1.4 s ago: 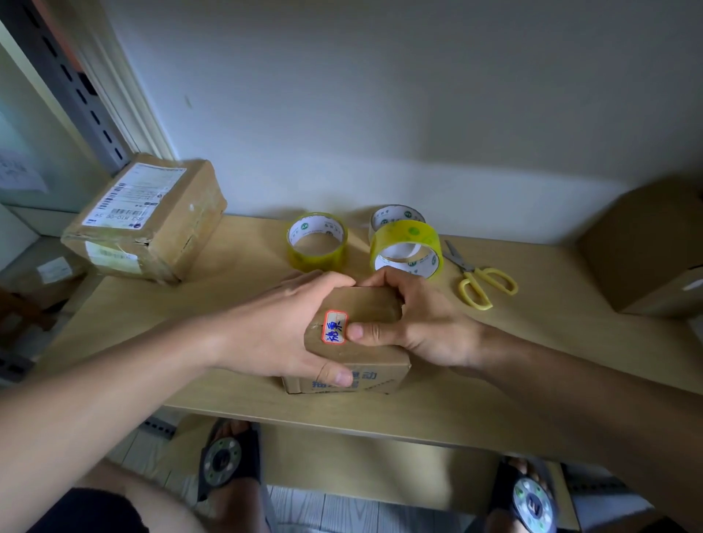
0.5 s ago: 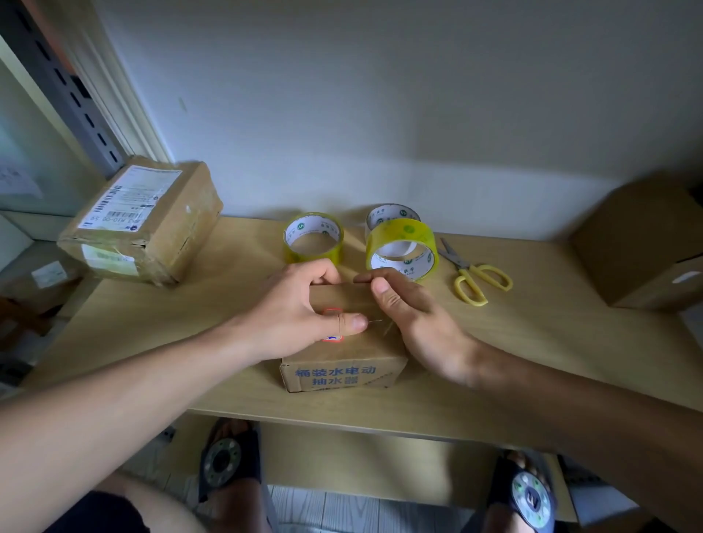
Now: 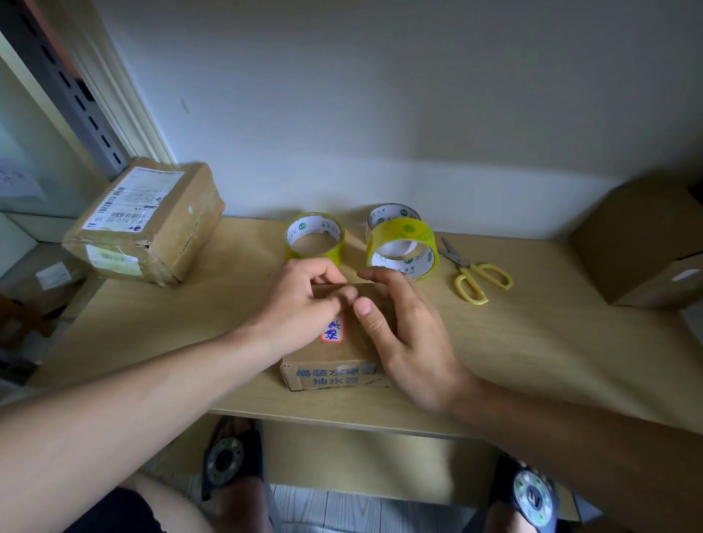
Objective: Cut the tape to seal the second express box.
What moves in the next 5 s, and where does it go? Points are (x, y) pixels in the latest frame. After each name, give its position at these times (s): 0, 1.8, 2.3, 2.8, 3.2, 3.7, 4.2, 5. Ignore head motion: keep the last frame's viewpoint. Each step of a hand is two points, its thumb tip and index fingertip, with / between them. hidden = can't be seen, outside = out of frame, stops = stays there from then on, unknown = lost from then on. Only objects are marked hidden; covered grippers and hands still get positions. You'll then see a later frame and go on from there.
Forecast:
small cardboard box with blue print and red-edged sticker: (342, 342) (355, 326) (382, 338) (390, 334) (367, 334) (371, 332) (368, 347) (380, 331)
left hand: (357, 291)/(347, 295) (330, 264)/(335, 278) (360, 274)/(342, 315) (375, 272)/(341, 310) (341, 261)/(366, 295) (338, 228)/(378, 261) (337, 264)/(358, 258) (343, 270)/(351, 291)
right hand: (359, 301)/(356, 277) (329, 240)/(373, 276) (361, 239)/(388, 268) (364, 249)/(384, 289) (341, 288)/(350, 272) (348, 251)/(363, 276) (342, 250)/(364, 288) (368, 252)/(387, 271)

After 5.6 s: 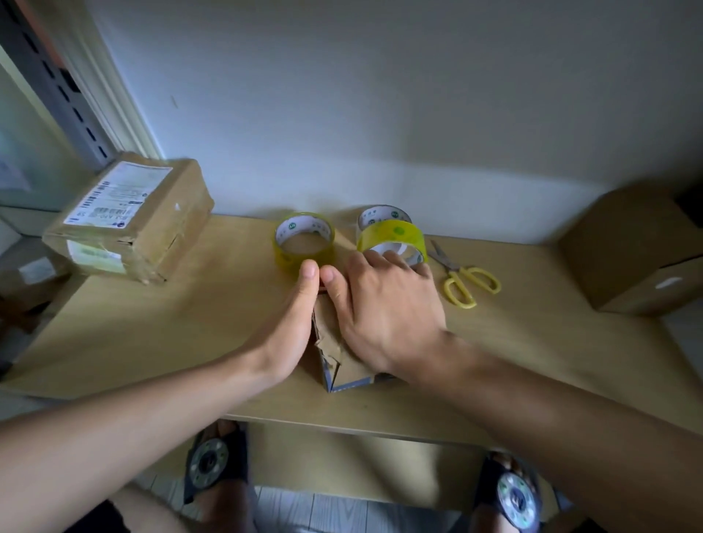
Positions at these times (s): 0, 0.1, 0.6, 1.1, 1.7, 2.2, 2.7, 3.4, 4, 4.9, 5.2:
small cardboard box with blue print and red-edged sticker: (351, 343) (357, 343) (380, 348) (370, 340) (358, 270) (326, 262) (317, 272) (273, 283) (259, 297) (233, 231) (237, 223)
left hand: (316, 262)/(351, 297) (331, 270)/(355, 297) (355, 331)/(359, 303) (349, 325)/(354, 303) (336, 280)/(328, 203) (284, 221)/(315, 221) (285, 223)/(299, 224) (248, 223)/(274, 248) (230, 248)/(235, 250) (191, 280)/(196, 287) (204, 278)/(203, 254)
right hand: (324, 267)/(347, 281) (329, 266)/(350, 279) (351, 290)/(371, 284) (388, 299)/(368, 286) (388, 302)/(396, 236) (346, 326)/(353, 239) (335, 329)/(343, 244) (282, 339)/(291, 270) (260, 348)/(271, 285) (225, 273)/(232, 231) (233, 258)/(239, 219)

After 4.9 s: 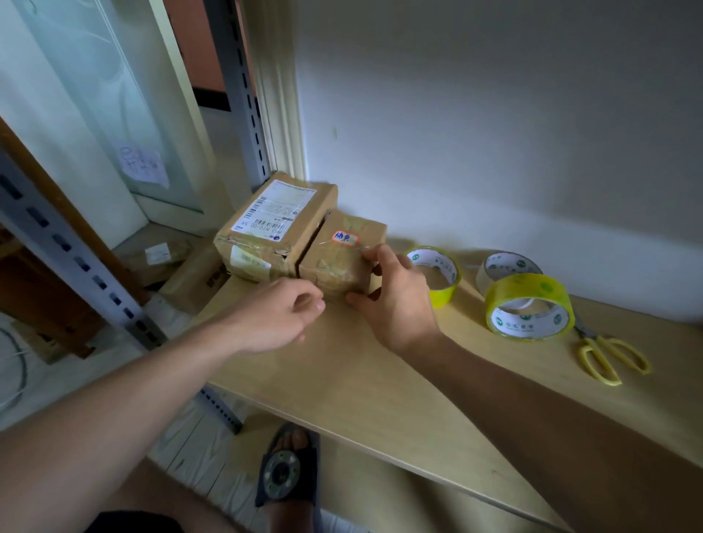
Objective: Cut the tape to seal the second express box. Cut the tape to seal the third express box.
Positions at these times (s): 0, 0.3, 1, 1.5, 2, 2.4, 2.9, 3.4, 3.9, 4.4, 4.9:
small cardboard box with blue print and red-edged sticker: (343, 253) (346, 246) (334, 240) stops
left hand: (322, 300)/(322, 306) (335, 300)/(330, 275) (386, 280)/(401, 252) (473, 263)/(502, 220) (545, 313)/(579, 259) (684, 346)/outside outside outside outside outside (622, 313)/(606, 293)
right hand: (349, 297)/(362, 258) (356, 283)/(367, 247) (417, 300)/(402, 242) (553, 308)/(565, 239) (649, 335)/(683, 254) outside outside outside outside outside outside

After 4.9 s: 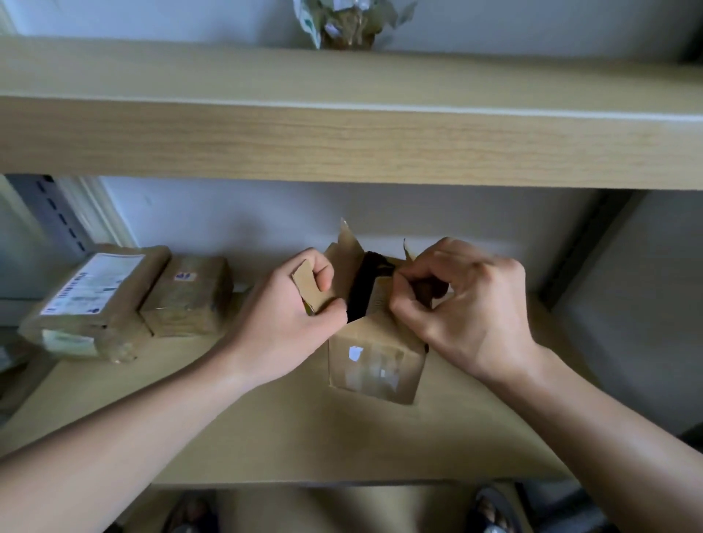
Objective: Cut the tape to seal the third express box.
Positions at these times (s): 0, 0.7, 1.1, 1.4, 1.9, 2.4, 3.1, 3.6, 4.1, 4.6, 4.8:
brown cardboard box with open flaps: (375, 324) (293, 318) (269, 359) (277, 360) (285, 357) (301, 347) (334, 333) (339, 344) stops
yellow tape roll with green dots: (330, 303) (330, 303) (330, 303) (330, 303) (320, 291) (350, 253) (387, 241) (366, 235) (351, 237) (358, 252) (374, 277)
left hand: (340, 300)/(319, 290) (249, 301)/(208, 297) (225, 358)/(182, 356) (235, 357)/(196, 356) (242, 354)/(224, 341) (268, 345)/(254, 334) (324, 329)/(290, 263) (295, 284)/(300, 253) (327, 257)/(323, 236) (316, 249)/(319, 252) (325, 259)/(332, 260)
right hand: (403, 277)/(405, 285) (311, 275)/(312, 281) (280, 333)/(281, 337) (310, 288)/(296, 278) (346, 304)/(327, 290) (362, 274)/(366, 264) (391, 261)/(402, 248) (376, 255)/(389, 244) (359, 248)/(358, 244) (351, 239)/(353, 244) (365, 252)/(370, 214)

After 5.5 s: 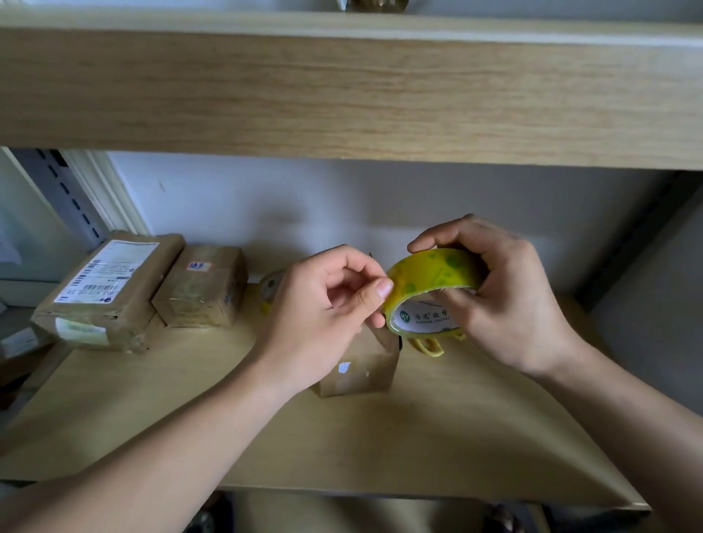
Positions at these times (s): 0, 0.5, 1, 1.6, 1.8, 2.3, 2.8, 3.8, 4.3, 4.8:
yellow tape roll with green dots: (435, 292) (444, 301) (480, 316) (512, 347) (480, 355) (440, 335) (432, 332) (431, 337) (425, 334) (428, 326)
yellow-handled scissors: (428, 344) (428, 344) (428, 344) (428, 344) (428, 344) (428, 344) (435, 326) (481, 305) (451, 297) (463, 296)
strip of clear tape: hidden hidden (402, 292) (426, 290) (424, 292) (422, 287) (414, 291) (413, 288) (409, 286) (415, 276)
left hand: (382, 286)/(379, 290) (389, 297)/(384, 321) (383, 281)/(378, 300) (414, 264)/(404, 280) (434, 264)/(418, 272) (442, 271)/(432, 270) (429, 274)/(421, 273) (421, 274)/(414, 274) (420, 272)/(411, 274) (427, 268)/(419, 271)
right hand: (433, 287)/(414, 248) (455, 309)/(458, 288) (477, 334)/(511, 329) (493, 376)/(508, 347) (460, 411)/(469, 367) (461, 353)/(443, 354) (440, 326)/(438, 313) (486, 325)/(484, 290) (458, 314)/(456, 270) (468, 308)/(471, 273)

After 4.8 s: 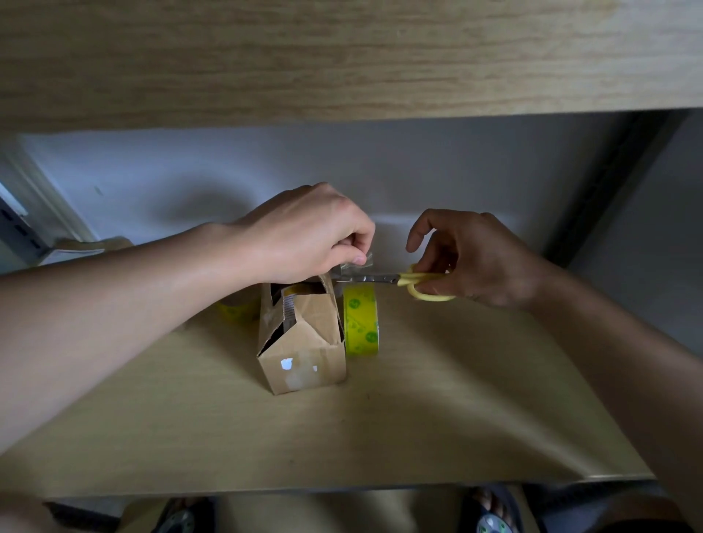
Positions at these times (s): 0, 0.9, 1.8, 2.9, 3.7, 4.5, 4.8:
yellow tape roll with green dots: (360, 319) (360, 319) (343, 302) (415, 281) hidden hidden (370, 290)
yellow-handled scissors: (406, 281) (428, 289) hidden (408, 316) stops
strip of clear tape: (354, 264) (348, 241) (333, 238) (313, 245) (298, 265) (280, 266) (287, 253)
left hand: (366, 255)/(357, 258) (351, 233)/(342, 236) (322, 225)/(316, 242) (308, 235)/(308, 246) (291, 257)/(274, 254) (278, 264)/(242, 237) (269, 263)/(235, 237)
right hand: (413, 293)/(413, 256) (425, 290)/(435, 290) (362, 293)/(362, 304) (423, 286)/(412, 272) (296, 268)/(290, 253) (290, 263)/(294, 236) (302, 241)/(312, 214)

